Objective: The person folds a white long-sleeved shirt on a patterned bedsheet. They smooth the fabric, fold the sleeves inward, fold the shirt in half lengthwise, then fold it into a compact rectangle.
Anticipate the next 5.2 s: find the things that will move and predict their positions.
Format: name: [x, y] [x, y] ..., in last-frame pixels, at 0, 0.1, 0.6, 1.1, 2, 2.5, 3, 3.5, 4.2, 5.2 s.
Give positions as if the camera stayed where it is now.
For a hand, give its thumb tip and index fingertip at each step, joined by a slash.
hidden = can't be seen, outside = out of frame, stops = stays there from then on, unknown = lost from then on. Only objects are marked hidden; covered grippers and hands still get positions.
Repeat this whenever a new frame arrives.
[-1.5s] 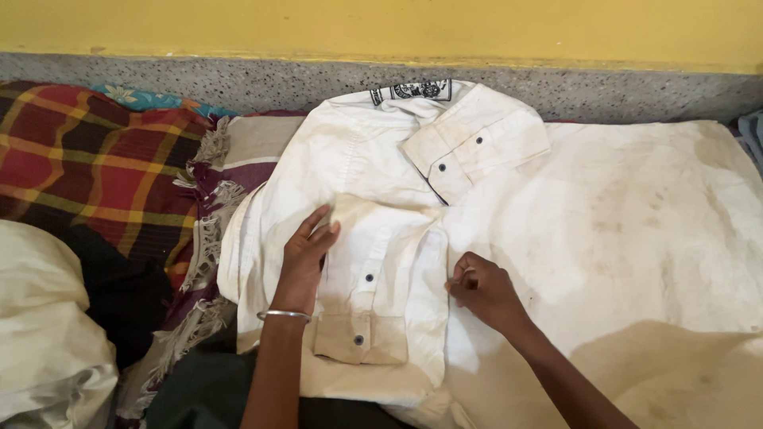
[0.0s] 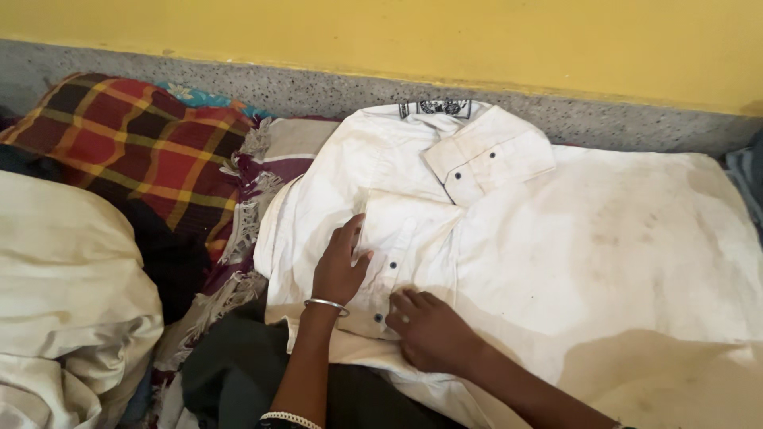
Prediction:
white long-sleeved shirt: [507, 262] [510, 262] [501, 263] [491, 253] [496, 257] [513, 272] [537, 294] [541, 313] [528, 297] [475, 299]
left hand: [370, 254]/[361, 212] [369, 257]/[357, 211] [363, 262]/[363, 222] [375, 272]/[355, 227] [376, 274]/[356, 228] [317, 305]/[293, 310] [312, 365]/[301, 349] outside [257, 424]/[251, 388] [254, 426]/[251, 384]
right hand: [405, 343]/[392, 316] [405, 338]/[394, 317] [396, 314]/[386, 295] [363, 232]/[367, 200] [424, 235]/[450, 205] [442, 322]/[458, 292] [463, 372]/[456, 373] outside [619, 426]/[624, 417] [383, 228]/[386, 208]

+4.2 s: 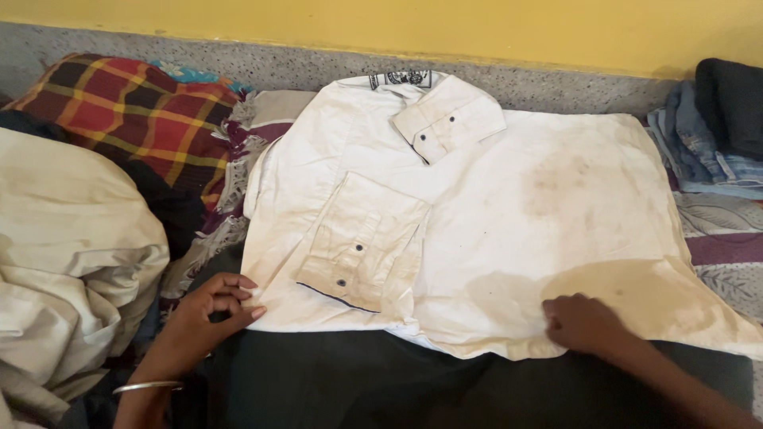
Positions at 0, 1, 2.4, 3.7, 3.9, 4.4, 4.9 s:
white long-sleeved shirt: [471, 220] [430, 224] [468, 230] [470, 219] [467, 221] [465, 223] [460, 218]
left hand: [258, 315]/[252, 293] [256, 310]/[253, 281] [368, 225]/[368, 208] [384, 281]/[360, 216] [384, 279]/[361, 215] [374, 246]/[363, 205] [355, 193]/[353, 192]
right hand: [551, 329]/[556, 323] [359, 187]/[361, 171] [335, 294]/[320, 278] [392, 229]/[393, 199] [395, 255]/[390, 227] [411, 187]/[428, 172] [408, 236]/[399, 203]

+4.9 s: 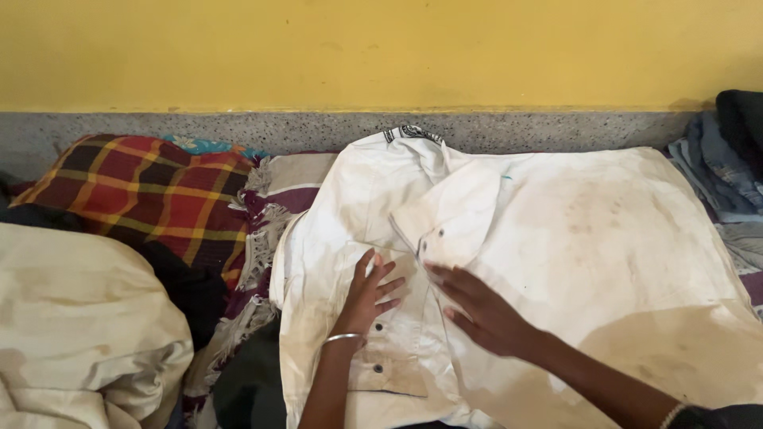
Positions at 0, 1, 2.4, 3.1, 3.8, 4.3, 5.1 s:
white long-sleeved shirt: [501, 284] [510, 292] [502, 292] [504, 290] [494, 273] [497, 274] [499, 263]
left hand: [379, 261]/[373, 253] [365, 263]/[377, 251] [380, 282]/[372, 268] [364, 296]/[363, 277] [369, 285]/[355, 276] [369, 272]/[361, 280] [367, 255]/[368, 237]
right hand: [446, 311]/[431, 274] [419, 351]/[391, 327] [438, 403]/[437, 389] [461, 314]/[457, 302] [425, 204]/[435, 188] [451, 282]/[453, 283] [431, 242]/[432, 219]

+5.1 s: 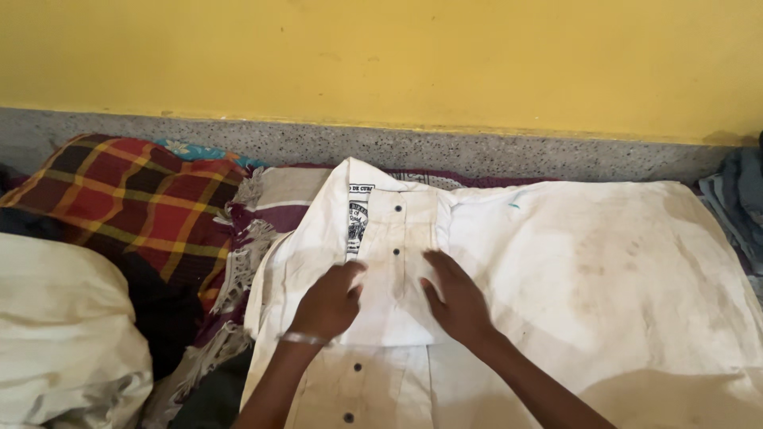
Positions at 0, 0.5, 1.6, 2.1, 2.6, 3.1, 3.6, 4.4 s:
white long-sleeved shirt: [501, 310] [487, 279] [475, 263] [469, 263] [472, 281] [491, 304] [508, 330] [503, 328]
left hand: [356, 287]/[359, 268] [359, 191]/[355, 173] [413, 201]/[411, 175] [403, 211]/[397, 183] [396, 225]/[385, 196] [396, 294]/[383, 259] [379, 311]/[358, 274] [398, 386]/[405, 358]
right hand: [426, 280]/[429, 254] [448, 210]/[440, 204] [521, 199]/[526, 176] [412, 228]/[419, 197] [402, 226]/[411, 195] [407, 315]/[417, 275] [494, 337]/[502, 303] [434, 406]/[426, 367]

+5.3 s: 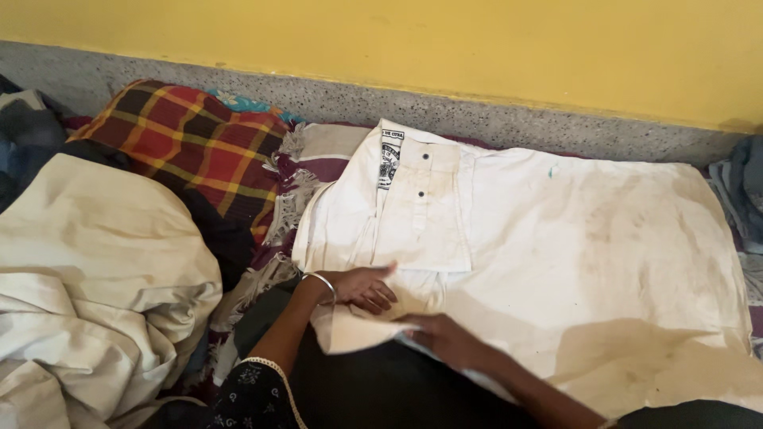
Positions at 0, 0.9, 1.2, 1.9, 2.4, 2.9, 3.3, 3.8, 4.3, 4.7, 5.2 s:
white long-sleeved shirt: [513, 268] [514, 252] [519, 253] [505, 244] [505, 240] [504, 238] [505, 234] [496, 236] [499, 236] [491, 234] [499, 238]
left hand: [393, 262]/[394, 299] [336, 264]/[327, 261] [404, 300]/[390, 266] [406, 314]/[386, 266] [402, 309]/[385, 264] [496, 311]/[492, 278] [500, 313]/[493, 277] stops
right hand: [406, 336]/[393, 324] [396, 272]/[397, 262] [398, 277]/[399, 265] [634, 338]/[621, 317] [736, 313]/[729, 320] [759, 338]/[744, 337] outside outside/[753, 351] outside [756, 344]/[745, 346] [748, 333]/[739, 335]

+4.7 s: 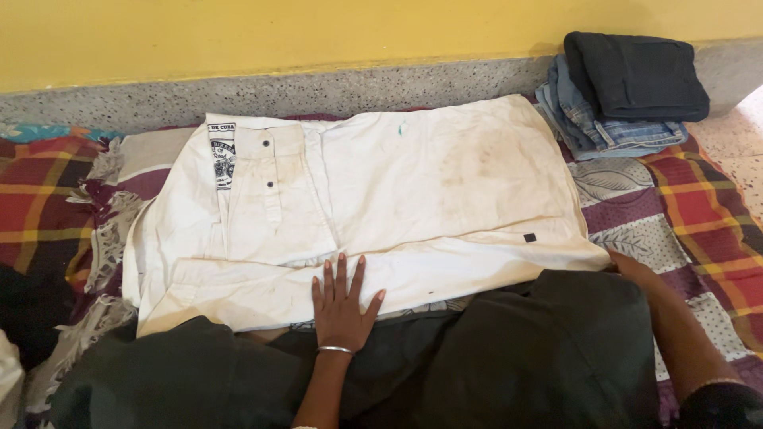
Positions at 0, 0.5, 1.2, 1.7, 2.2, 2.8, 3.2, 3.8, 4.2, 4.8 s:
left hand: [381, 293]/[360, 258] [380, 295]/[360, 259] [380, 294]/[359, 259] [380, 295]/[360, 259] [381, 295]/[359, 259] [381, 296]/[363, 260] [380, 297]/[363, 261] [385, 298]/[376, 262] stops
right hand: [600, 253]/[595, 257] [592, 245]/[588, 249] [594, 228]/[585, 228] [595, 233]/[592, 213] [595, 219]/[591, 206] [562, 239]/[572, 214] [568, 213]/[573, 215] [408, 267]/[434, 246] [460, 233]/[495, 225] [552, 217]/[580, 212]

